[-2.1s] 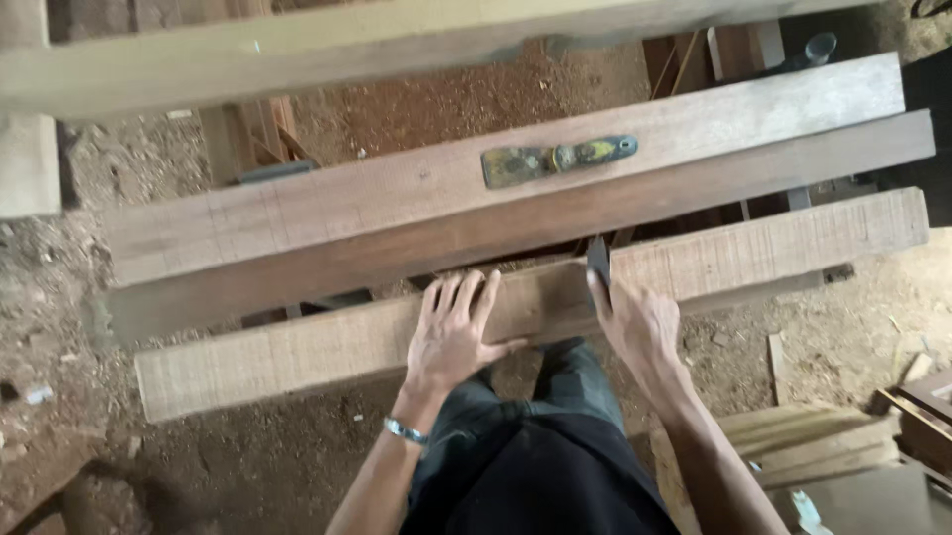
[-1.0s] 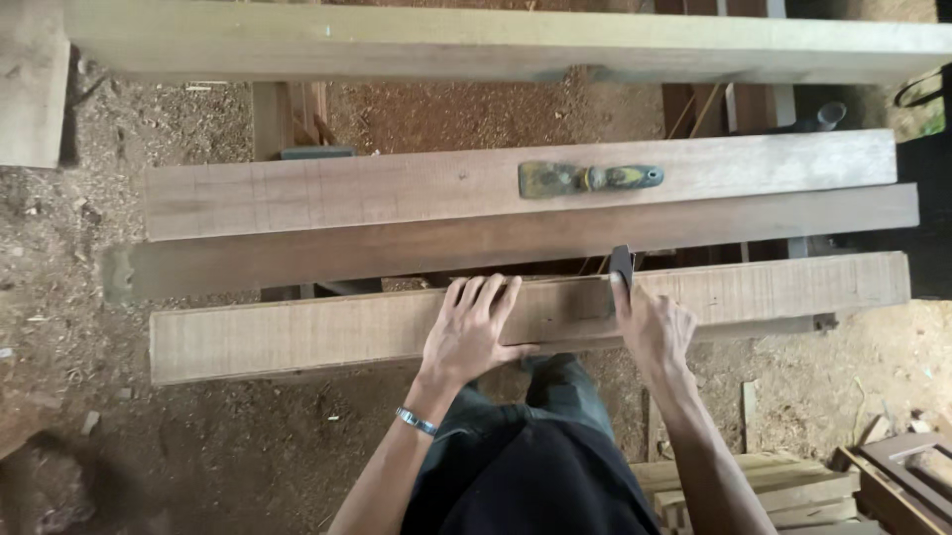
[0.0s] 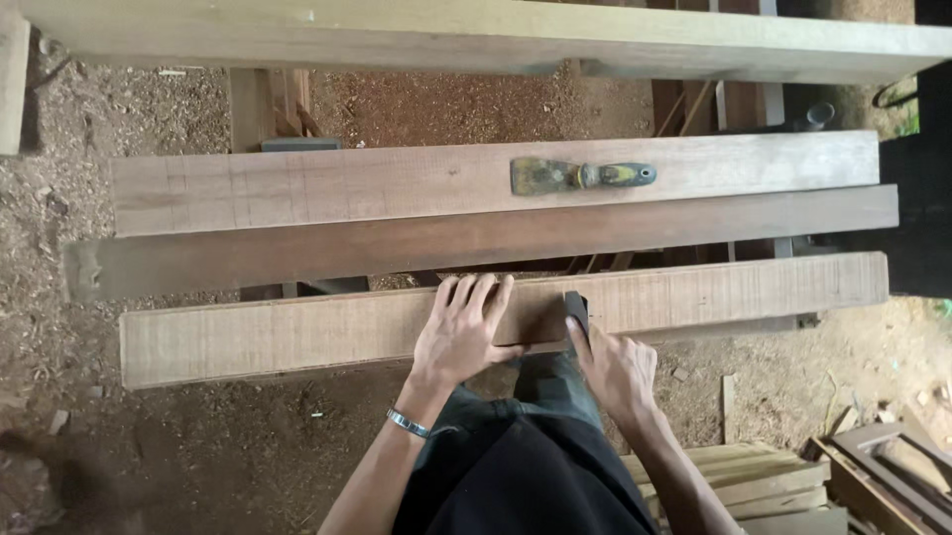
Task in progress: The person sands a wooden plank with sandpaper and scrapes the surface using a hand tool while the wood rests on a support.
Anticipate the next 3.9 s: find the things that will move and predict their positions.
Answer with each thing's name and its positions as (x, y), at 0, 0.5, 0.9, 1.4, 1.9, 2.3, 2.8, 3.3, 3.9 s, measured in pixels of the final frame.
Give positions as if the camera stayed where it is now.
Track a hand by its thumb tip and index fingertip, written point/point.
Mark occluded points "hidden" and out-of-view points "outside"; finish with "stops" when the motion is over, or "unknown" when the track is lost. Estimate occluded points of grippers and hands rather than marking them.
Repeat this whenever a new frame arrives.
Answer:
folded dark sandpaper: (576, 312) (572, 284) (577, 305) (544, 280) (560, 310) (647, 280) (647, 277) (620, 313) (608, 323)
left hand: (523, 351)/(508, 273) (521, 356)/(506, 274) (524, 353)/(505, 274) (501, 331)/(503, 276) (516, 354)/(505, 275) (527, 354)/(504, 276) stops
right hand: (571, 315)/(588, 339) (573, 315)/(580, 297) (569, 314)/(586, 321) (550, 320)/(563, 326) (560, 319)/(579, 345) (639, 288)/(651, 320) (633, 294)/(644, 332) (612, 313)/(622, 348) (601, 328)/(617, 377)

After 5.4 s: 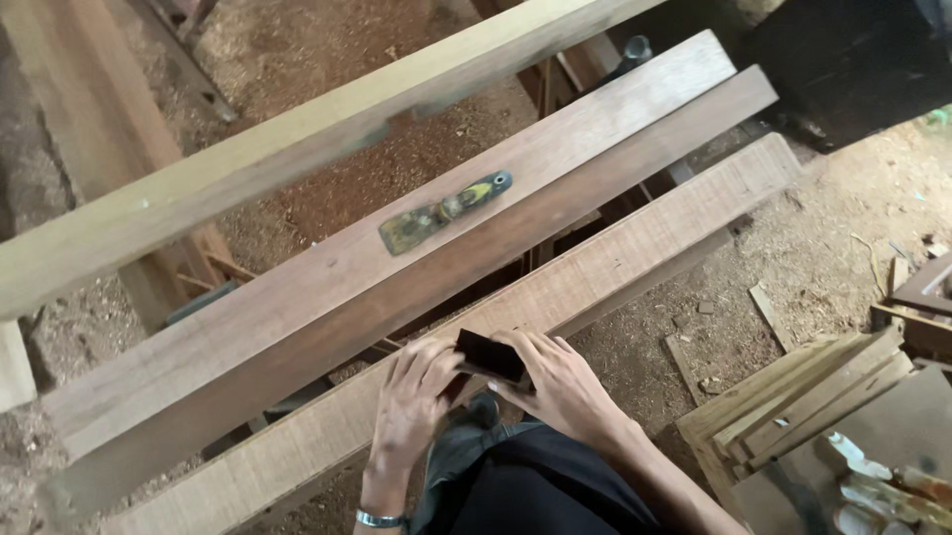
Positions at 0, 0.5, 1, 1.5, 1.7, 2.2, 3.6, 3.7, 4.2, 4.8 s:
folded dark sandpaper: (491, 357) (510, 354) (514, 353) (511, 346) (510, 352) (491, 373) (587, 253) (589, 261) (567, 271) (574, 285)
left hand: (457, 379)/(459, 345) (500, 354)/(503, 338) (499, 358)/(497, 346) (502, 352)/(501, 354) (499, 355)/(497, 362) (471, 354)/(481, 367) (298, 352)/(251, 347) stops
right hand: (492, 385)/(500, 335) (526, 362)/(523, 335) (522, 360)/(528, 349) (528, 345)/(532, 354) (519, 362)/(521, 322) (503, 390)/(498, 344) (581, 269)/(612, 218) (585, 282)/(611, 233) (569, 290)/(580, 242) (567, 292)/(580, 240)

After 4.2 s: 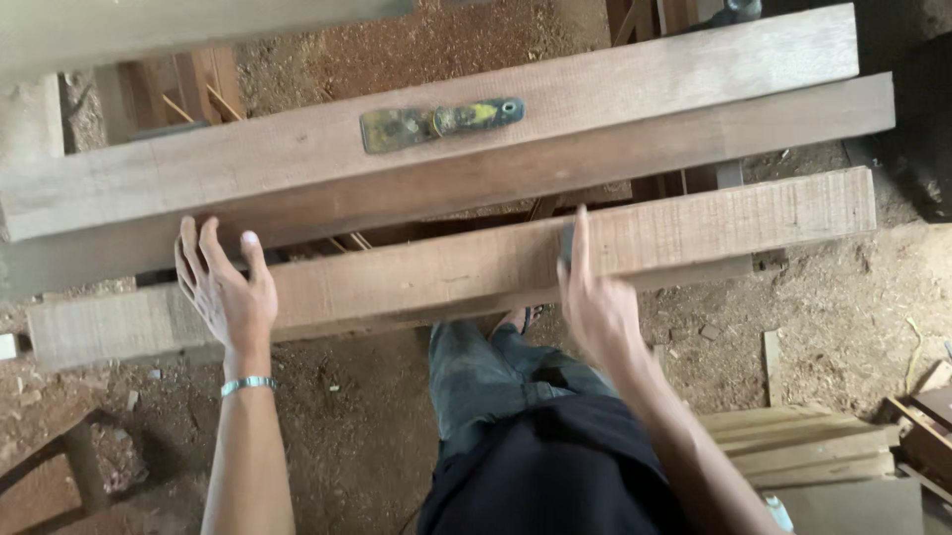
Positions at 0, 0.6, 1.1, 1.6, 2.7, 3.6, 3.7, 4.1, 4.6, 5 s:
folded dark sandpaper: (567, 250) (566, 268) (545, 228) (514, 231) (442, 224) (485, 248) (513, 279) (572, 256) (570, 249) (566, 259)
right hand: (561, 272)/(595, 220) (556, 273)/(592, 218) (542, 263)/(576, 212) (510, 268)/(540, 212) (463, 276)/(462, 215) (483, 266)/(507, 217) (514, 299)/(537, 255) (564, 281)/(595, 286) (567, 253)/(591, 283) (561, 250)/(585, 268)

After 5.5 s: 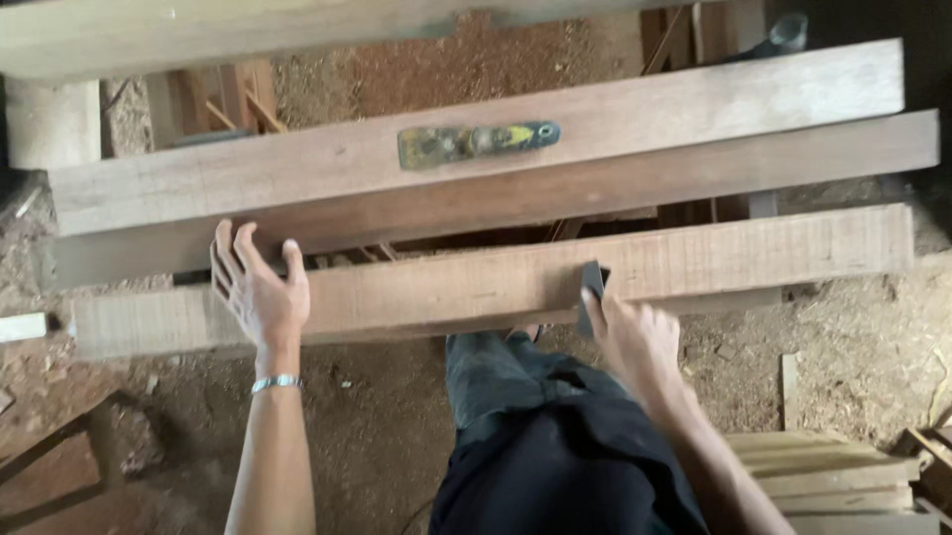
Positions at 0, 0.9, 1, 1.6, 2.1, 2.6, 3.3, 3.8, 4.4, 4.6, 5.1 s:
folded dark sandpaper: (592, 291) (578, 252) (583, 252) (608, 293) (587, 252) (573, 254) (608, 251) (591, 237) (582, 308) (566, 247) (603, 272)
right hand: (583, 274)/(605, 286) (574, 272)/(596, 298) (580, 267)/(602, 303) (594, 283)/(623, 313) (584, 270)/(611, 302) (570, 271)/(597, 295) (603, 268)/(630, 301) (587, 253)/(613, 286) (569, 294)/(601, 324) (562, 266)/(593, 299) (595, 275)/(625, 307)

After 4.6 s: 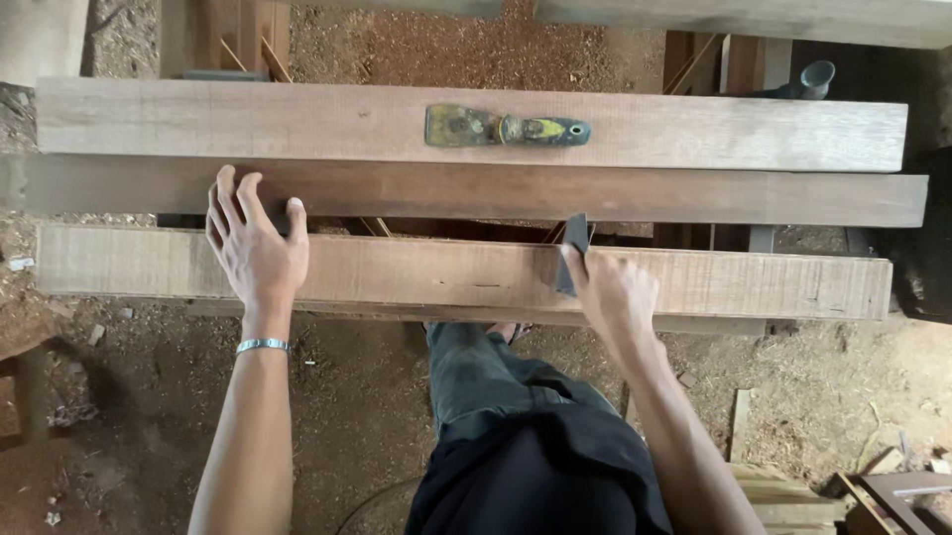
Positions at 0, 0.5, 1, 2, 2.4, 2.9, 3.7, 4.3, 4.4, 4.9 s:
folded dark sandpaper: (573, 248) (603, 278) (609, 305) (607, 279) (624, 290) (611, 263) (591, 254) (586, 283) (592, 302) (596, 273)
right hand: (567, 265)/(589, 303) (597, 279)/(617, 315) (610, 301)/(630, 335) (599, 282)/(619, 320) (607, 290)/(630, 328) (605, 277)/(624, 313) (588, 270)/(605, 297) (586, 281)/(604, 317) (579, 294)/(604, 324) (591, 279)/(610, 309)

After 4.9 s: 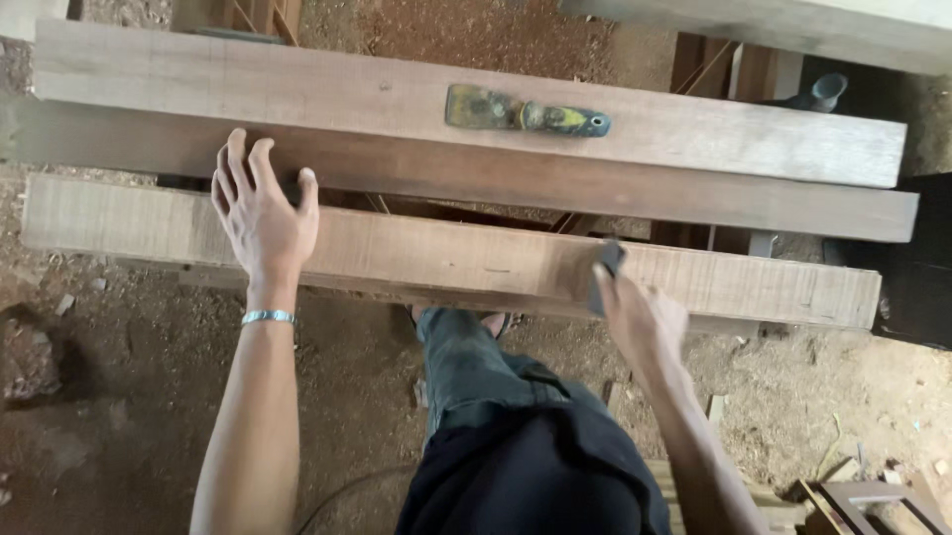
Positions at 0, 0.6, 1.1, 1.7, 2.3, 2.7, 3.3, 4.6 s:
folded dark sandpaper: (605, 272) (605, 267) (608, 284) (603, 283) (592, 245) (567, 254) (580, 283) (681, 319)
left hand: (308, 180)/(269, 149) (307, 177)/(268, 145) (304, 178)/(263, 146) (305, 177)/(264, 144) (304, 175)/(264, 141) (302, 179)/(262, 145) (303, 180)/(262, 148) (347, 191)/(329, 153)
right hand: (602, 277)/(615, 309) (601, 276)/(613, 308) (607, 280)/(626, 304) (594, 284)/(611, 312) (589, 252)/(609, 290) (568, 262)/(593, 301) (579, 280)/(606, 320) (675, 318)/(672, 358)

